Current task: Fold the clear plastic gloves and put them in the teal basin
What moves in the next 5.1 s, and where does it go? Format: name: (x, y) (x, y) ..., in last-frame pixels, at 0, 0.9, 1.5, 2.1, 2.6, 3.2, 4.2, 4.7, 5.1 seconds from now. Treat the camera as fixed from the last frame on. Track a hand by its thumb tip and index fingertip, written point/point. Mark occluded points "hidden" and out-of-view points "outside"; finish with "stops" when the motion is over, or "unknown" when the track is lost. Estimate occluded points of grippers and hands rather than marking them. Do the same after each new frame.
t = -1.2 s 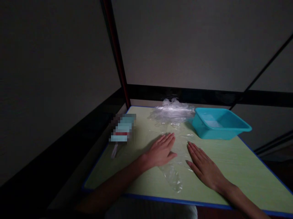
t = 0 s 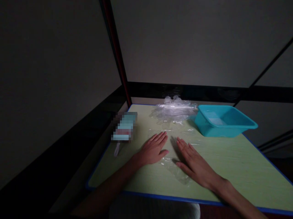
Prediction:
left hand: (168, 153)/(169, 138) (164, 153)/(165, 136) (172, 163)/(170, 144) (153, 151)/(156, 135) (178, 161)/(180, 144) (169, 165)/(172, 144) (169, 168)/(172, 144) (169, 168)/(169, 142) unknown
right hand: (180, 163)/(179, 143) (181, 181)/(180, 149) (181, 181)/(180, 149) (181, 181)/(180, 149) (185, 185)/(181, 151) (188, 184)/(185, 151) (175, 140)/(173, 128) (179, 135)/(181, 126) (179, 135)/(180, 126)

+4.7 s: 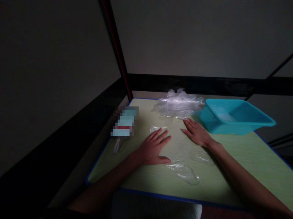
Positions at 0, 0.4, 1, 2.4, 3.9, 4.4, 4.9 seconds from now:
right hand: (182, 130)/(184, 121) (182, 131)/(183, 121) (186, 149)/(188, 132) (178, 175)/(176, 149) (199, 184)/(199, 192) (193, 160)/(194, 163) (191, 149)/(194, 151)

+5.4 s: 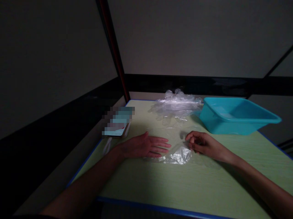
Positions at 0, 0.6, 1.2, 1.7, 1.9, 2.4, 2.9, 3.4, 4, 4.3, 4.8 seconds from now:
left hand: (150, 133)/(169, 142) (150, 131)/(167, 140) (169, 159)/(177, 146) (185, 187)/(193, 158) (186, 187)/(193, 158) (183, 189)/(191, 160) (172, 192)/(178, 159) (152, 181)/(152, 146) (159, 183)/(158, 148) (159, 184)/(159, 148) (162, 190)/(159, 148)
right hand: (188, 145)/(187, 143) (187, 139)/(185, 137) (189, 133)/(181, 130) (191, 131)/(180, 131) (189, 132)/(179, 131) (188, 135)/(179, 133) (187, 135)/(178, 133) (191, 131)/(182, 131) (188, 150)/(179, 155) (189, 151)/(179, 156) (193, 154)/(181, 158)

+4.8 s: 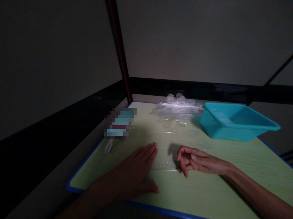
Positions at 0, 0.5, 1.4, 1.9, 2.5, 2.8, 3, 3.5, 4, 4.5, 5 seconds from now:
clear plastic glove: (177, 151) (177, 151) (168, 151) (168, 151) stops
left hand: (159, 191)/(158, 149) (163, 148)/(169, 141) (165, 147)/(171, 142) (165, 147)/(170, 144) unknown
right hand: (191, 157)/(180, 160) (183, 129)/(179, 130) (184, 125)/(185, 126) (182, 141)/(180, 131) (173, 152)/(169, 131) (172, 152)/(169, 131) (171, 153)/(168, 132) (177, 149)/(175, 130) (178, 148)/(176, 130) (192, 133)/(184, 128) (174, 141)/(168, 130)

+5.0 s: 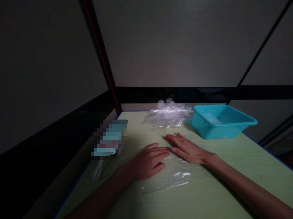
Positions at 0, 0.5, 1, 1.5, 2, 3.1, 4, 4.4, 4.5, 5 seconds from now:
clear plastic glove: (169, 165) (169, 165) (170, 165) (172, 167) (175, 169) stops
left hand: (165, 167)/(172, 156) (166, 166)/(173, 158) (168, 168)/(174, 168) (172, 177)/(178, 177) (179, 197)/(190, 185) (155, 150)/(161, 144) (152, 146)/(154, 139) stops
right hand: (172, 150)/(164, 138) (187, 138)/(179, 137) (188, 138)/(182, 140) (185, 139)/(179, 140) (178, 147)/(170, 142) (181, 145)/(172, 141) (185, 141)/(176, 135) (177, 145)/(169, 136) (177, 146)/(169, 135) (178, 144)/(170, 133)

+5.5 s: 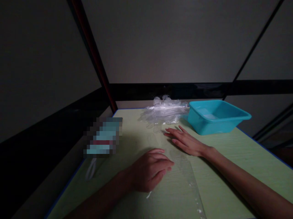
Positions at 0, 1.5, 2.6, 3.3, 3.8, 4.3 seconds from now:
left hand: (165, 170)/(174, 168) (149, 144)/(153, 133) outside/(197, 184) (186, 215)/(199, 188) (187, 217)/(200, 188) (152, 150)/(160, 145)
right hand: (172, 141)/(165, 132) (184, 135)/(177, 130) (179, 140)/(170, 134) (177, 143)/(167, 142) (176, 138)/(168, 128) (176, 141)/(167, 140)

